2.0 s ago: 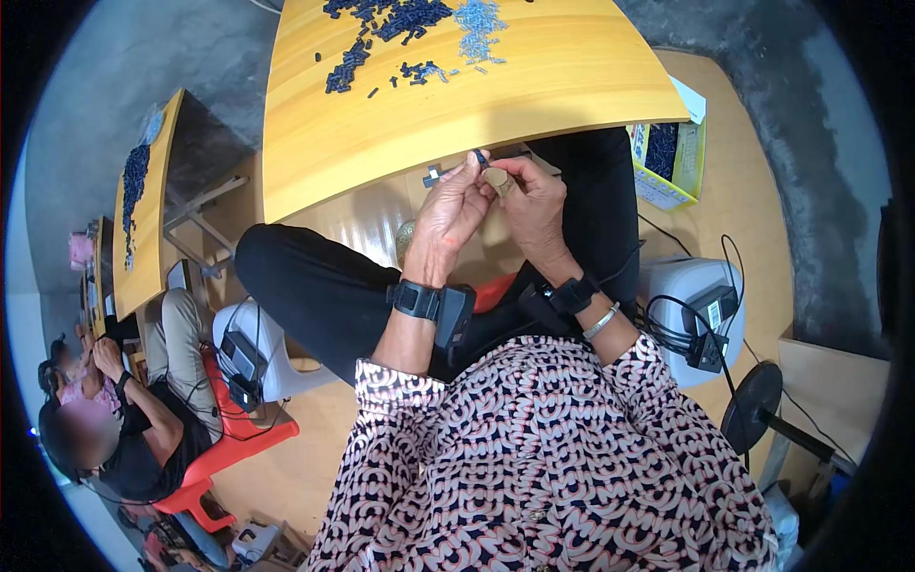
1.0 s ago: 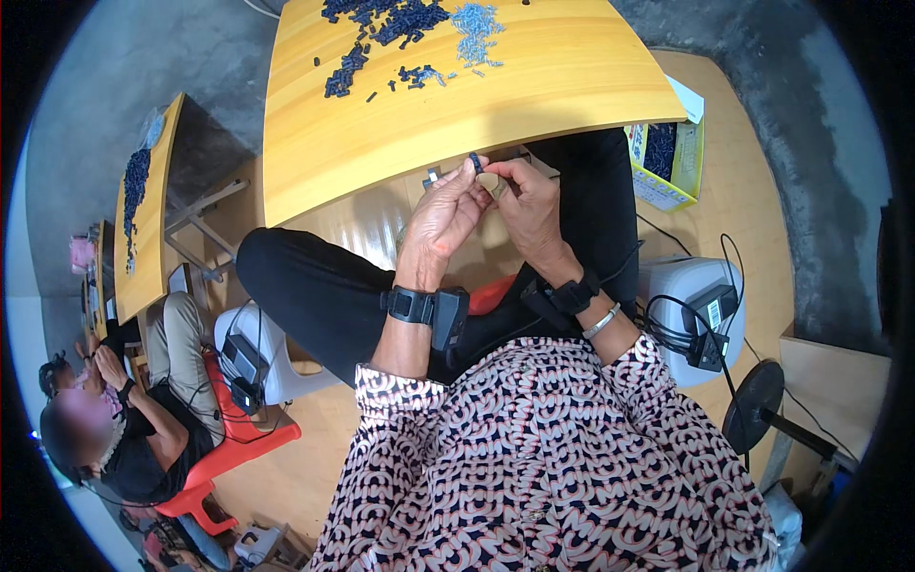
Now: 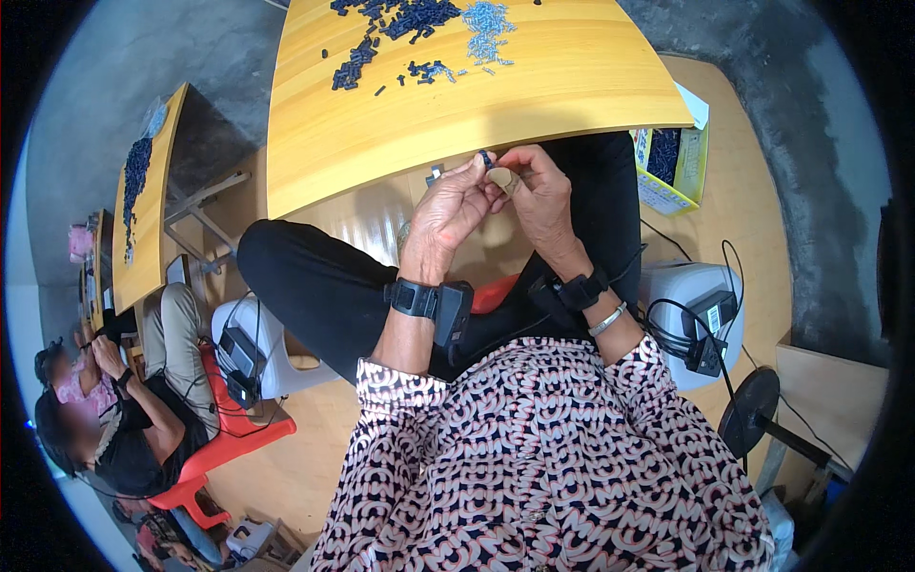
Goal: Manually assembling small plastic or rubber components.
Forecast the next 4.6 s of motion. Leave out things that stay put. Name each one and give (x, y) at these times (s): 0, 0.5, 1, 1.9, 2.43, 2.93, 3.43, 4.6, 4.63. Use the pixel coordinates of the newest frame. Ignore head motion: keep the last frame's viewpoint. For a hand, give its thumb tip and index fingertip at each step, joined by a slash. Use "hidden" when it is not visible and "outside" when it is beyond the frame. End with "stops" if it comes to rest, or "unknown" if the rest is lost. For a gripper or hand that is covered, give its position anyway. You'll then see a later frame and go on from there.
left hand: (475, 155)/(492, 160) (476, 156)/(489, 155) (474, 157)/(486, 157) (476, 155)/(486, 158) (477, 154)/(485, 156) (477, 158)/(487, 160) (489, 166)/(501, 162) (499, 174)/(521, 170) (493, 172)/(516, 168)
right hand: (500, 176)/(499, 164) (504, 174)/(498, 161) (499, 175)/(494, 162) (509, 176)/(497, 153) (508, 173)/(497, 155) (506, 171)/(497, 155) (526, 180)/(518, 157) (589, 26)/(583, 18) (556, 22)/(550, 16)

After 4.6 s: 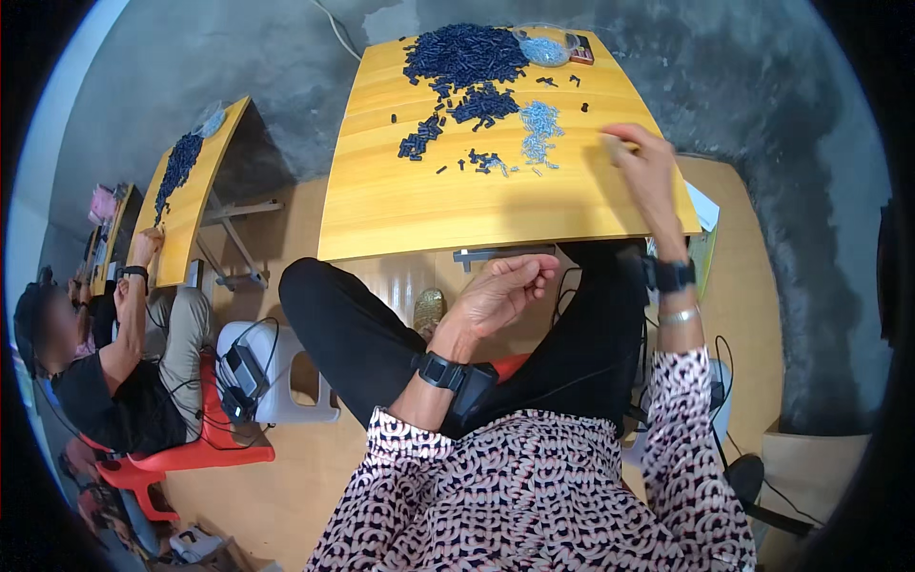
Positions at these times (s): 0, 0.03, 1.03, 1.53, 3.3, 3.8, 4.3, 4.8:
dark navy plastic component: hidden hidden hidden (470, 215) (487, 241) (501, 251) (496, 243) (491, 242)
left hand: (534, 265)/(552, 263) (530, 262)/(548, 261) (474, 233)/(490, 228) (453, 224)/(464, 208) (475, 237)/(492, 231) (493, 242)/(502, 240) (487, 244)/(492, 236) (484, 241)/(492, 235)
right hand: (627, 143)/(623, 135) (601, 137)/(597, 129) (507, 133)/(507, 129) (484, 220)/(478, 201) (549, 222)/(544, 212) (530, 253)/(506, 237) (520, 257)/(511, 237) (543, 218)/(544, 212)

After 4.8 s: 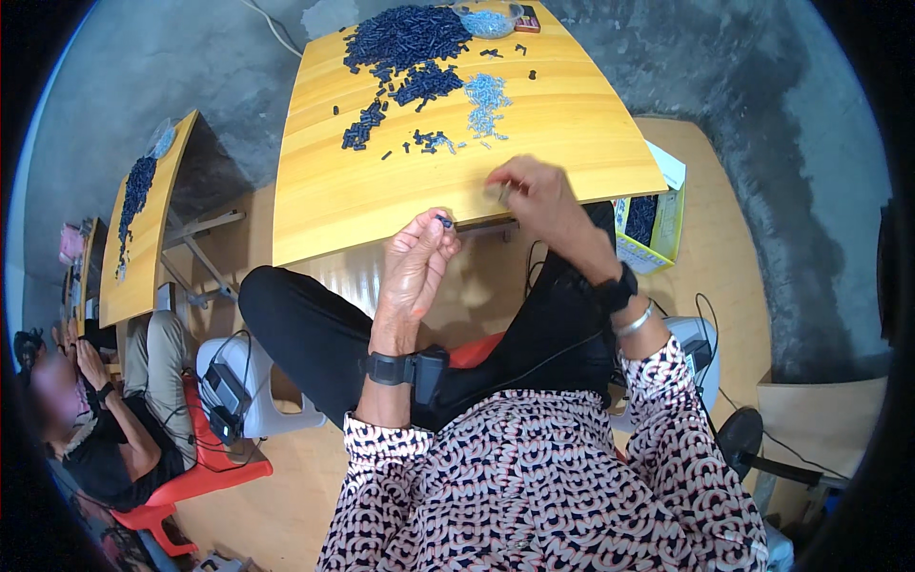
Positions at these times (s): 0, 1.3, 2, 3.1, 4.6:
right hand: (497, 190)/(498, 185) (513, 128)/(518, 127) (514, 133)/(512, 135) (461, 224)/(460, 215) (476, 227)/(461, 214)

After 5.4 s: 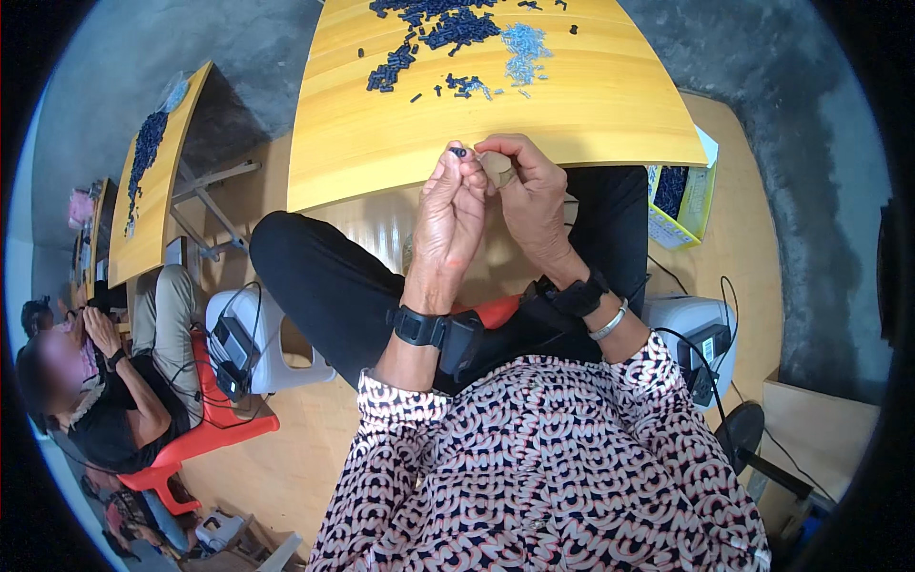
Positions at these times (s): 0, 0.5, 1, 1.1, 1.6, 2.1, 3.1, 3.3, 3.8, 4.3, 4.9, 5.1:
dark navy plastic component: (457, 152) (454, 149) (462, 153) (463, 154) (463, 160) (475, 166) (485, 166) stops
left hand: (448, 155)/(458, 145) (443, 154)/(456, 143) (452, 155)/(462, 146) (451, 155)/(461, 145) (452, 160)/(462, 152) (464, 167)/(474, 158) (474, 168)/(482, 157) (479, 170)/(485, 158) (486, 174)/(494, 165) (484, 173)/(500, 169) (487, 175)/(501, 169) (481, 171)/(495, 165)
right hand: (493, 163)/(483, 150) (489, 162)/(485, 148) (494, 153)/(492, 135) (497, 152)/(495, 133) (509, 162)/(499, 157) (504, 176)/(500, 165) (504, 179)/(505, 169) (507, 178)/(505, 171) (521, 188)/(520, 170) (514, 177)/(504, 172) (513, 173)/(502, 169) (507, 172)/(498, 164)

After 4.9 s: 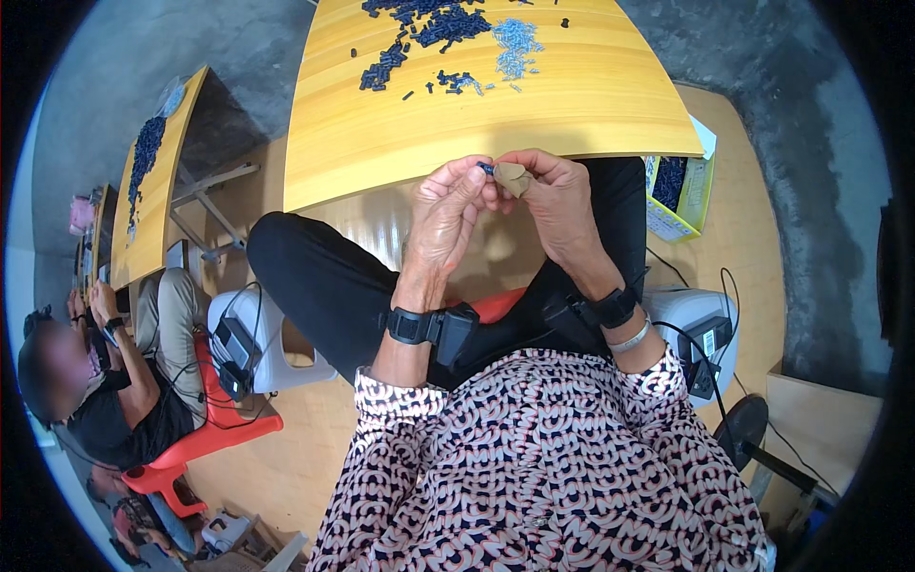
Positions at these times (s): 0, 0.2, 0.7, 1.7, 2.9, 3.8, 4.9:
dark navy plastic component: (486, 169) (481, 166) (488, 164) (448, 155) (459, 156) (470, 163) (487, 173)
small dark plastic insert: hidden hidden hidden hidden (480, 153) (486, 173) (501, 184)
left hand: (478, 169)/(492, 163) (472, 166)/(487, 158) (479, 167)/(493, 160) (435, 157)/(446, 148) (448, 162)/(457, 151) (460, 167)/(470, 157) (475, 174)/(487, 164)
right hand: (504, 167)/(494, 163) (498, 165)/(489, 157) (509, 176)/(494, 160) (455, 45)/(457, 44) (493, 155)/(485, 143) (508, 179)/(500, 169) (524, 196)/(514, 179)

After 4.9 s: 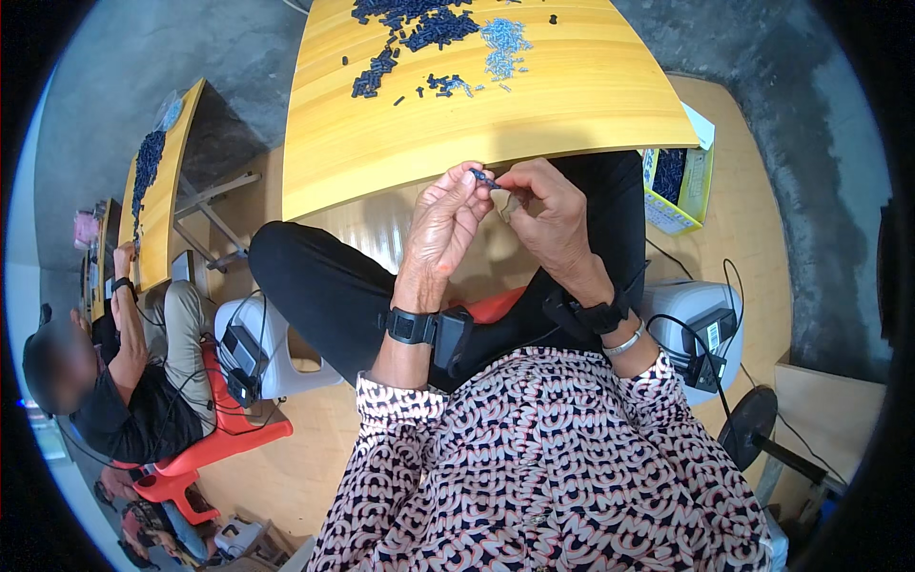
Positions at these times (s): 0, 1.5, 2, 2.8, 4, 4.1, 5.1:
right hand: (517, 195)/(506, 179) (500, 195)/(500, 182) (505, 200)/(502, 186) (507, 198)/(506, 188) (502, 192)/(501, 188) stops

